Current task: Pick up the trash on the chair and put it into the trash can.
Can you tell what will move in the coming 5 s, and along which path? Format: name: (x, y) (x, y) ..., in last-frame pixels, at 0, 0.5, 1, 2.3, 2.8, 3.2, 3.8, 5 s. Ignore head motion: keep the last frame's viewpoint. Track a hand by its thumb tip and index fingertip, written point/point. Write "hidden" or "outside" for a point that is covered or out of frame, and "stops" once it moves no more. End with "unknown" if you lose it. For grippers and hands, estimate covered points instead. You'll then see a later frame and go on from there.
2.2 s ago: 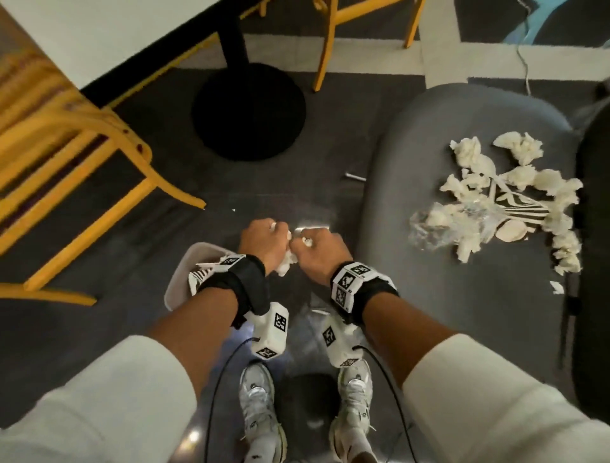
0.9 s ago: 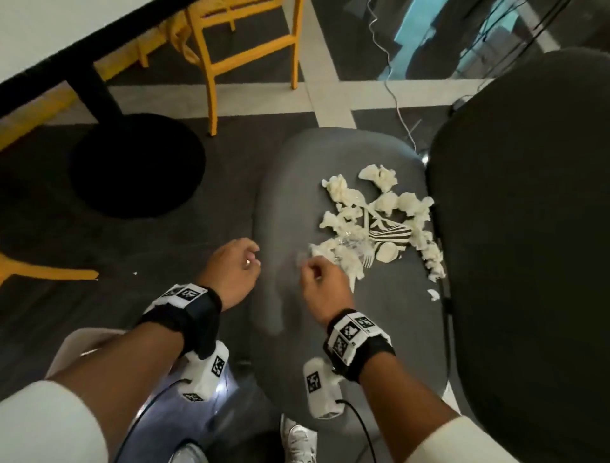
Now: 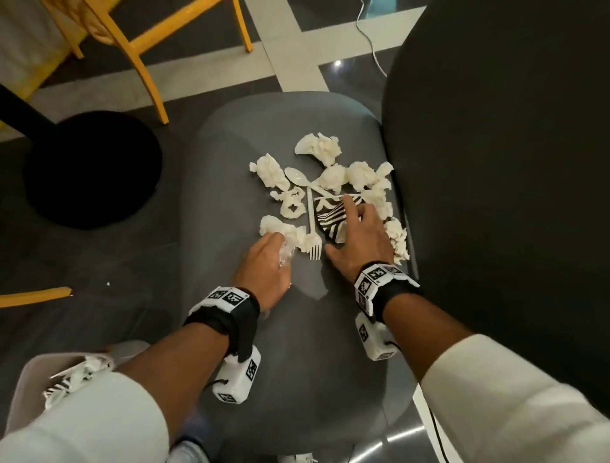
clear plastic wrapper: (284, 254) (245, 231) (25, 351) hidden hidden hidden hidden hidden
zebra-striped paper cup: (335, 218) (335, 222) (41, 350) hidden hidden hidden hidden hidden
twisted white tissue scraps: (285, 225) (285, 225) (285, 225) (285, 225) (302, 239) (286, 246) (194, 262) hidden
bunch of crumpled white tissues: (372, 183) (372, 183) (372, 183) (372, 183) (369, 180) (342, 216) (235, 249) hidden
left hand: (285, 257)/(285, 256) (238, 239)/(245, 233) outside/(19, 359) (290, 250)/(278, 229) (293, 248)/(298, 241) (267, 247)/(275, 252) (191, 266)/(182, 273) (36, 372)/(51, 364)
right hand: (327, 247)/(346, 201) (309, 245)/(350, 200) (19, 398)/(58, 335) (321, 257)/(320, 256) (361, 212)/(379, 168) (334, 222)/(348, 225) (219, 249)/(230, 260) (61, 379)/(62, 382)

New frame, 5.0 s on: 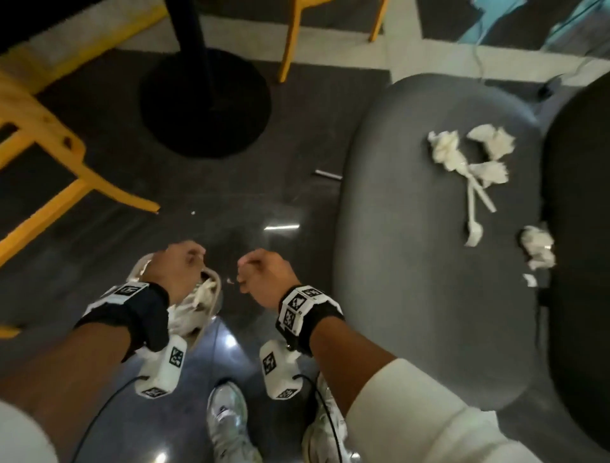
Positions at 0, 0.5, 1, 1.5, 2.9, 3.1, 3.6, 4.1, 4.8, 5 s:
white plastic spoon: (475, 183) (475, 183) (473, 184) (448, 159) hidden hidden hidden hidden hidden hidden
pair of crumpled white tissues: (492, 156) (492, 156) (492, 156) (475, 161) (180, 293) hidden hidden hidden hidden hidden
white plastic fork: (473, 215) (473, 215) (473, 215) (473, 215) (473, 215) (473, 215) (473, 215) (472, 214) (415, 195) (298, 220)
small crumpled white tissue wad: (538, 246) (538, 246) (538, 246) (538, 246) (538, 246) (538, 246) (538, 246) (538, 239) (428, 223) (310, 232)
left hand: (198, 259)/(209, 257) (445, 184)/(454, 169) (463, 181)/(465, 175) (416, 159)/(425, 161) (163, 294)/(166, 285) (202, 251)/(208, 247) (458, 216)/(486, 202) (470, 217)/(473, 221) (411, 202)/(398, 207) (293, 233)/(291, 242)
right hand: (242, 269)/(235, 274) (478, 220)/(476, 226) (516, 200)/(510, 200) (483, 165)/(479, 155) (202, 296)/(198, 300) (243, 267)/(235, 273) (513, 260)/(516, 247) (529, 273)/(527, 237) (423, 229)/(423, 214) (292, 245)/(304, 236)

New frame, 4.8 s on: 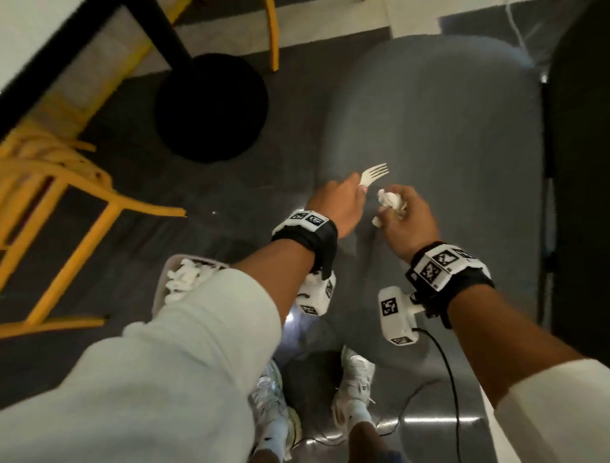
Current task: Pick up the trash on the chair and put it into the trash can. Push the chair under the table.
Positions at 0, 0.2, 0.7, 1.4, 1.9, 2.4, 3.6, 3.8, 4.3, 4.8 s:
gray padded chair: (486, 200) (486, 200) (486, 200) (486, 200) (486, 200) (486, 200) (486, 200) (486, 200) (486, 200) outside
white plastic fork: (367, 179) (268, 218) hidden hidden (158, 296) stops
small crumpled white tissue wad: (389, 203) (278, 228) (192, 290) (189, 292) hidden hidden hidden hidden hidden hidden
left hand: (362, 187)/(354, 193) (260, 231)/(262, 238) (153, 310)/(160, 308) (160, 300)/(166, 280) (179, 372)/(181, 382) outside outside outside outside unknown
right hand: (381, 211)/(383, 196) (261, 242)/(276, 231) (186, 297)/(198, 291) (210, 319)/(214, 318) (280, 377)/(278, 388) outside outside outside outside outside

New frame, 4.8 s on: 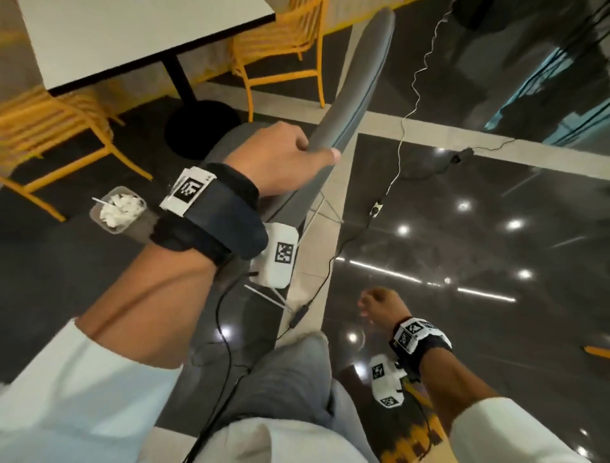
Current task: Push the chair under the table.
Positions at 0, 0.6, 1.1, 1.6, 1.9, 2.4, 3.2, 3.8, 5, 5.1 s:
gray padded chair: (291, 172) (317, 131) (304, 110) (311, 121) (310, 116) (281, 117) (209, 97) (187, 66) (151, 5) (151, 6)
left hand: (344, 145)/(313, 160) (347, 147)/(304, 164) (343, 110)/(308, 162) (305, 130)/(304, 168) (290, 131)/(292, 160) (250, 122)/(246, 142) (154, 94)/(153, 115) (133, 56)/(132, 74) (95, 5)/(96, 26) (95, 4)/(95, 25)
right hand: (366, 300)/(360, 307) (383, 126)/(375, 111) (348, 33)/(362, 59) (351, 40)/(355, 67) (349, 37)/(352, 65) (333, 36)/(345, 61) (274, 32)/(292, 61) (250, 3)/(265, 28) outside outside

